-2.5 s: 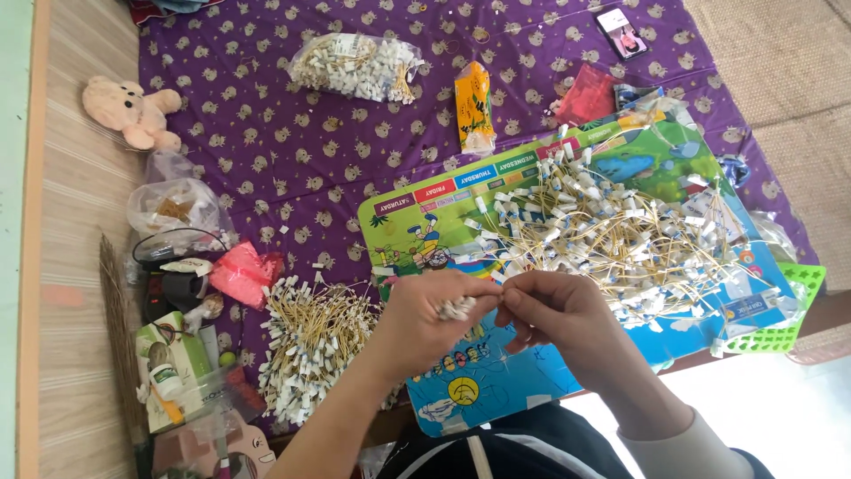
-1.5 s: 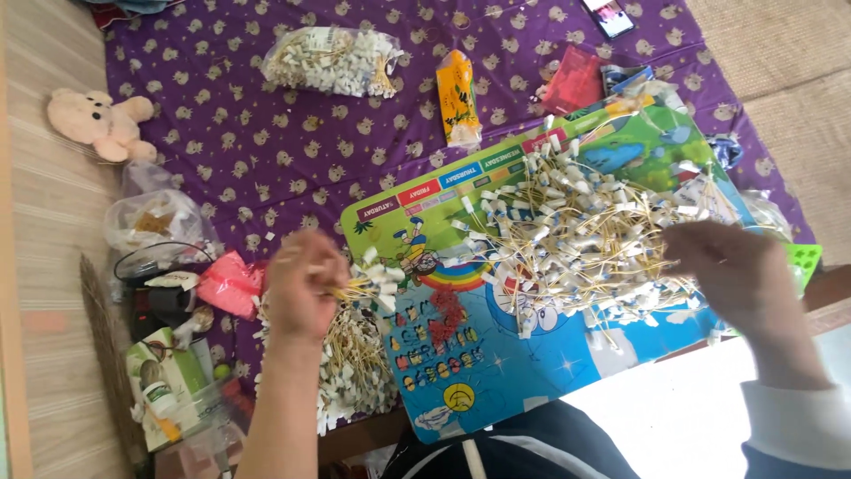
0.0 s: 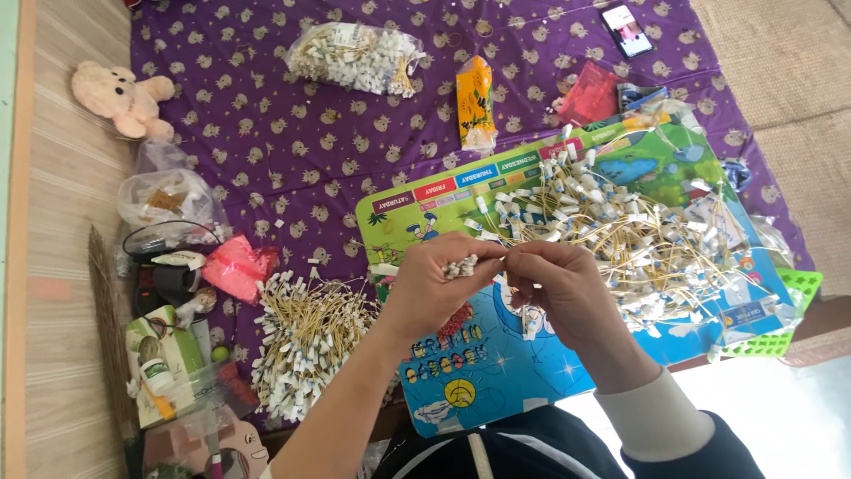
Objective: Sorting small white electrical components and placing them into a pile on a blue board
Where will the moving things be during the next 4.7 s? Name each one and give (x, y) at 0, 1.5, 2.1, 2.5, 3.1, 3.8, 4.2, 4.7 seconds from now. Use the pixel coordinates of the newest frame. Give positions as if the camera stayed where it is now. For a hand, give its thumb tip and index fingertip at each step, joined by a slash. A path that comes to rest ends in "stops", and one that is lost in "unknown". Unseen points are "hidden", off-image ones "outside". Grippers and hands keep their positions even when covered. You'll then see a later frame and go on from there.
bunch of yellow wires with white connectors: (455, 269) (409, 266) (456, 286) (461, 274) (311, 326) hidden hidden hidden
yellow wire with white connector: (519, 286) (506, 273) (507, 276) (493, 273) hidden hidden hidden hidden
yellow wire with white connector: hidden hidden hidden hidden hidden (523, 295) (595, 255) (623, 233)
left hand: (504, 262)/(510, 248) (488, 287)/(504, 272) (497, 284)/(507, 275) (500, 283)/(497, 271) (310, 300)/(286, 315) (390, 280)/(393, 276) (456, 274)/(449, 280) (461, 270)/(454, 276)
right hand: (506, 257)/(499, 259) (507, 275)/(501, 283) (506, 282)/(499, 289) (499, 281)/(492, 282) (652, 255)/(649, 262) (526, 305)/(519, 293) (603, 253)/(596, 242) (633, 219)/(627, 208)

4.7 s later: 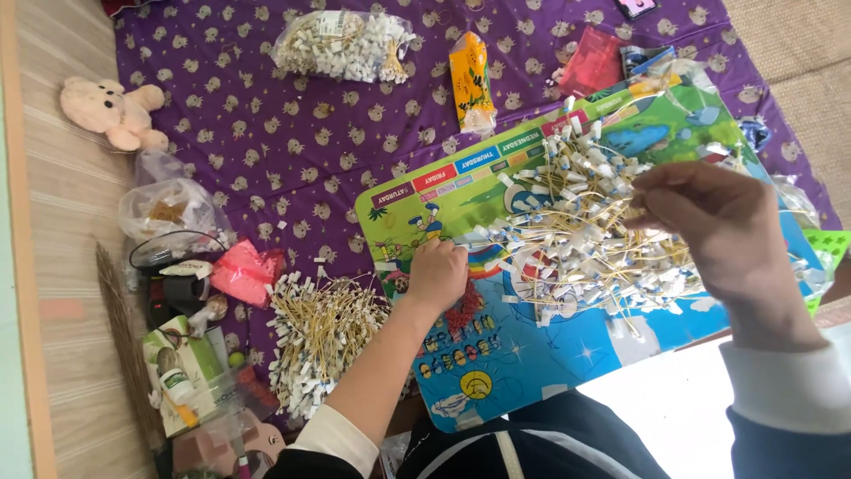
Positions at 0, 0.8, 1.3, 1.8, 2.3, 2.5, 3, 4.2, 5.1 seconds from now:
bunch of yellow wires with white connectors: hidden hidden hidden hidden hidden (451, 252) (427, 270) (483, 282) (481, 284)
yellow wire with white connector: (630, 213) (521, 268) (520, 282) (521, 284) (513, 276) hidden hidden hidden hidden
yellow wire with white connector: hidden hidden hidden hidden hidden hidden (609, 230) (517, 281) (519, 281)
left hand: (464, 261)/(456, 267) (516, 268)/(518, 262) (516, 286)/(518, 277) (513, 281)/(525, 276) (514, 289)/(519, 266) (466, 268)/(470, 258) (428, 274)/(429, 277) (510, 280)/(516, 274) (503, 286)/(519, 281)
right hand: (640, 196)/(633, 185) (522, 263)/(509, 270) (522, 280)/(513, 285) (522, 284)/(514, 288) (518, 280)/(509, 280) (567, 258)/(564, 252) (613, 227)/(606, 221) (525, 270)/(512, 273) (521, 281)/(516, 288)

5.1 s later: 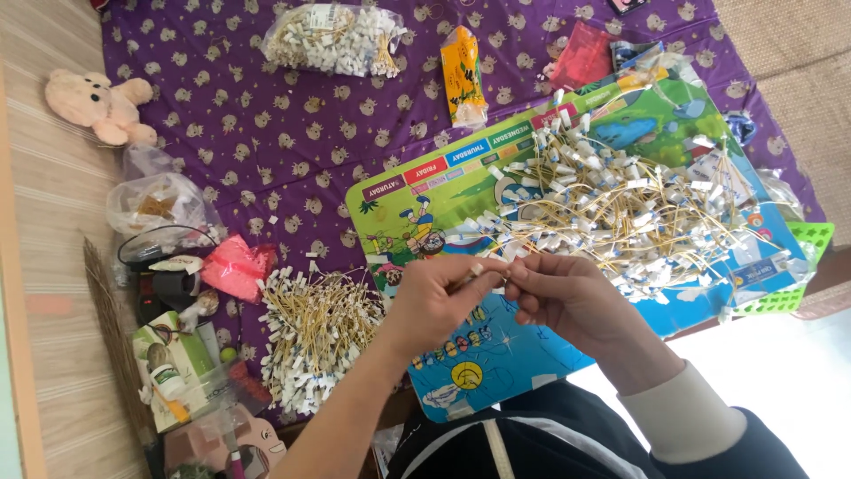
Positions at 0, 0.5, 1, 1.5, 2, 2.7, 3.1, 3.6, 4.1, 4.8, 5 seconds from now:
bunch of yellow wires with white connectors: (472, 271) (488, 267) (413, 267) (421, 261) (407, 284) (435, 251) (443, 259) (447, 259) (454, 267) (449, 282) (450, 288)
yellow wire with white connector: hidden hidden (576, 220) (623, 177) (550, 236) (471, 257) (480, 253) (479, 257) (486, 258) (482, 271) (484, 275)
left hand: (494, 273)/(510, 267) (497, 285)/(502, 281) (429, 234)/(444, 255) (446, 259)/(440, 266) (432, 257)/(432, 263) (465, 252)/(467, 250) (480, 254)/(478, 247) (478, 258)/(481, 262) (483, 256)/(491, 251) (468, 275)/(481, 267) (469, 282)/(480, 275)
right hand: (512, 269)/(508, 276) (517, 278)/(513, 277) (570, 237)/(571, 216) (631, 175)/(623, 166) (558, 231)/(551, 225) (474, 252)/(466, 258) (481, 252)/(476, 254) (483, 255)/(477, 263) (488, 252)/(482, 260) (487, 275)/(481, 259) (489, 273)/(480, 282)

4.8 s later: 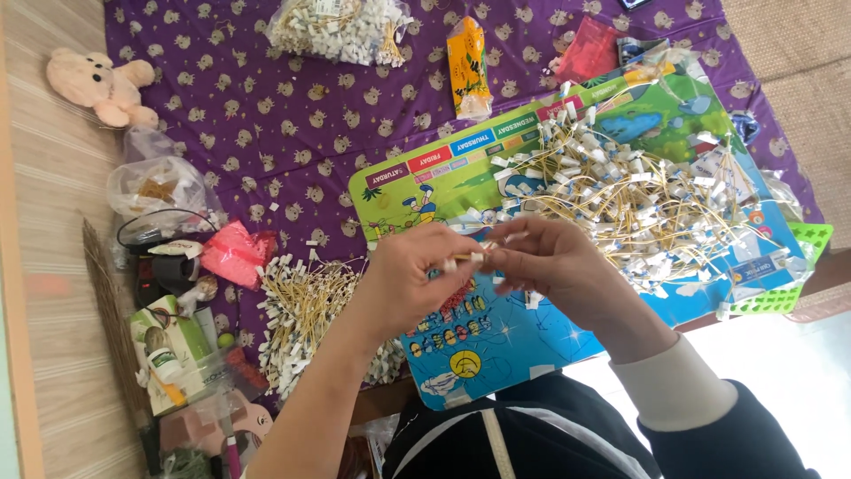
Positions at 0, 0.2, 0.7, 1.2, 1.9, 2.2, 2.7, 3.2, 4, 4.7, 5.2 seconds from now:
bunch of yellow wires with white connectors: (455, 262) (457, 268) (460, 285) (422, 281) (351, 260) (344, 247) (405, 242) (427, 250) (433, 235) (442, 240) (440, 219)
yellow wire with white connector: (488, 253) (490, 257) (489, 270) (482, 279) hidden hidden hidden hidden hidden hidden hidden
yellow wire with white connector: hidden hidden hidden hidden hidden (565, 135) (568, 119) (556, 221) (480, 250) (482, 248) (520, 259)
left hand: (474, 256)/(488, 248) (475, 262)/(486, 255) (479, 272)/(490, 262) (469, 287)/(480, 273) (366, 242)/(389, 251) (359, 246)/(371, 246) (409, 248)/(402, 258) (428, 253)/(429, 256) (463, 220)/(469, 233) (467, 230)/(475, 231) (444, 225)/(440, 223)
right hand: (492, 257)/(487, 243) (495, 256)/(484, 265) (489, 268)/(484, 277) (485, 279)/(481, 286) (545, 169)/(539, 159) (571, 141)/(562, 133) (570, 125)/(568, 115) (562, 224)/(553, 216) (489, 246)/(482, 249) (491, 244)/(483, 249) (529, 256)/(520, 256)

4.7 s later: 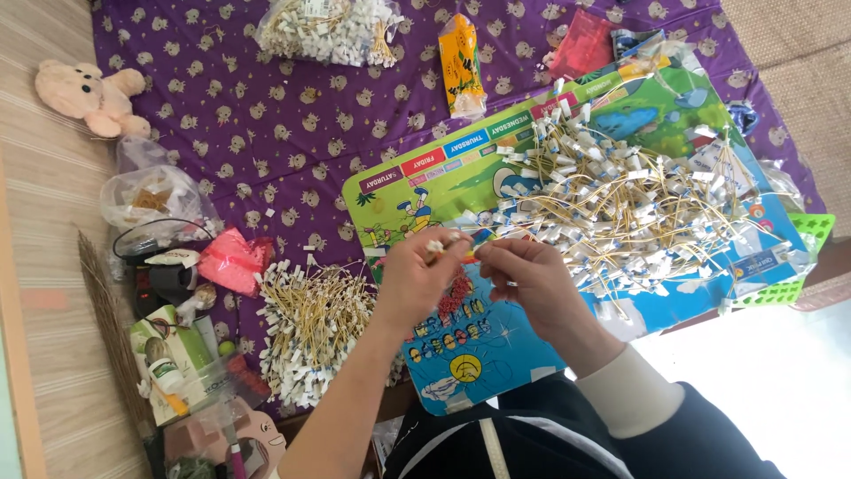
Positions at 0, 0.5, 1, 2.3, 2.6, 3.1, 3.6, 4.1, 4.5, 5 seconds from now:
bunch of yellow wires with white connectors: (433, 250) (434, 224) (452, 257) (462, 313) (461, 296) (379, 268) (430, 266) (446, 262) (434, 270) (452, 298)
yellow wire with white connector: (475, 255) (513, 267) (492, 256) (501, 299) (493, 299) hidden hidden hidden hidden hidden
yellow wire with white connector: hidden hidden hidden hidden hidden (593, 210) (585, 203) (474, 259) (478, 260) (487, 273)
left hand: (459, 239)/(466, 239) (438, 229)/(434, 227) (484, 252)/(489, 249) (491, 304)/(509, 291) (490, 317)/(500, 300) (387, 246)/(409, 276) (429, 269)/(426, 265) (464, 259)/(475, 263) (472, 266)/(477, 259) (477, 276)/(489, 269)
right hand: (484, 252)/(476, 256) (522, 264)/(513, 264) (494, 258)/(488, 261) (503, 305)/(489, 305) (493, 312)/(483, 310) (585, 216)/(587, 217) (589, 198)/(584, 196) (471, 258)/(467, 256) (483, 264)/(472, 265) (490, 267)/(481, 276)

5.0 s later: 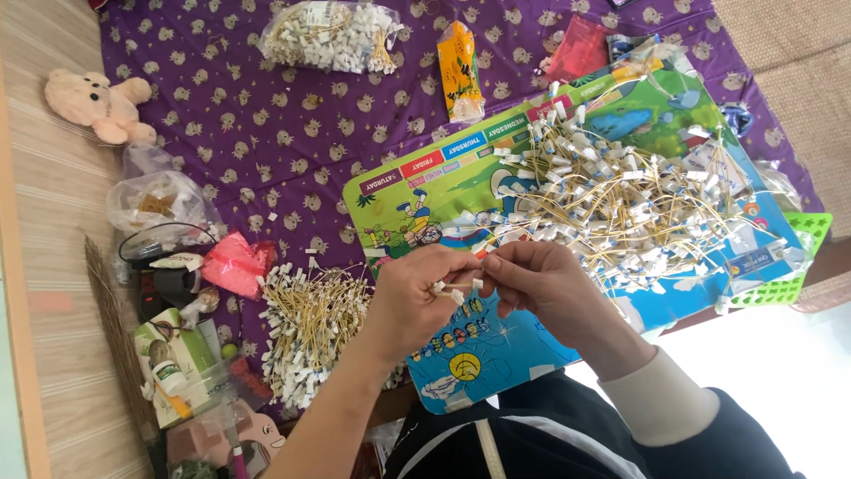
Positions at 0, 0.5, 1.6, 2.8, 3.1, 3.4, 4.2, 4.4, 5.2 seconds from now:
bunch of yellow wires with white connectors: (449, 290) (447, 299) (400, 281) (444, 275) (444, 284) (447, 289) (436, 271) (454, 271) (417, 249)
yellow wire with white connector: hidden hidden (590, 233) (482, 252) (482, 260) (484, 266) (481, 274) (480, 268) hidden
left hand: (473, 268)/(485, 262) (477, 273)/(484, 263) (398, 243)/(416, 260) (470, 258)/(479, 249) (472, 269)/(478, 251) (472, 268)/(480, 254) (474, 276)/(482, 263) (475, 279)/(483, 255) (424, 260)/(417, 261)
right hand: (487, 261)/(478, 271) (485, 263)/(478, 275) (585, 237)/(591, 227) (480, 259)/(474, 265) (490, 259)/(477, 262) (489, 271)/(479, 276) (487, 277)/(480, 284) (481, 276)/(475, 282) (591, 199)/(600, 202)

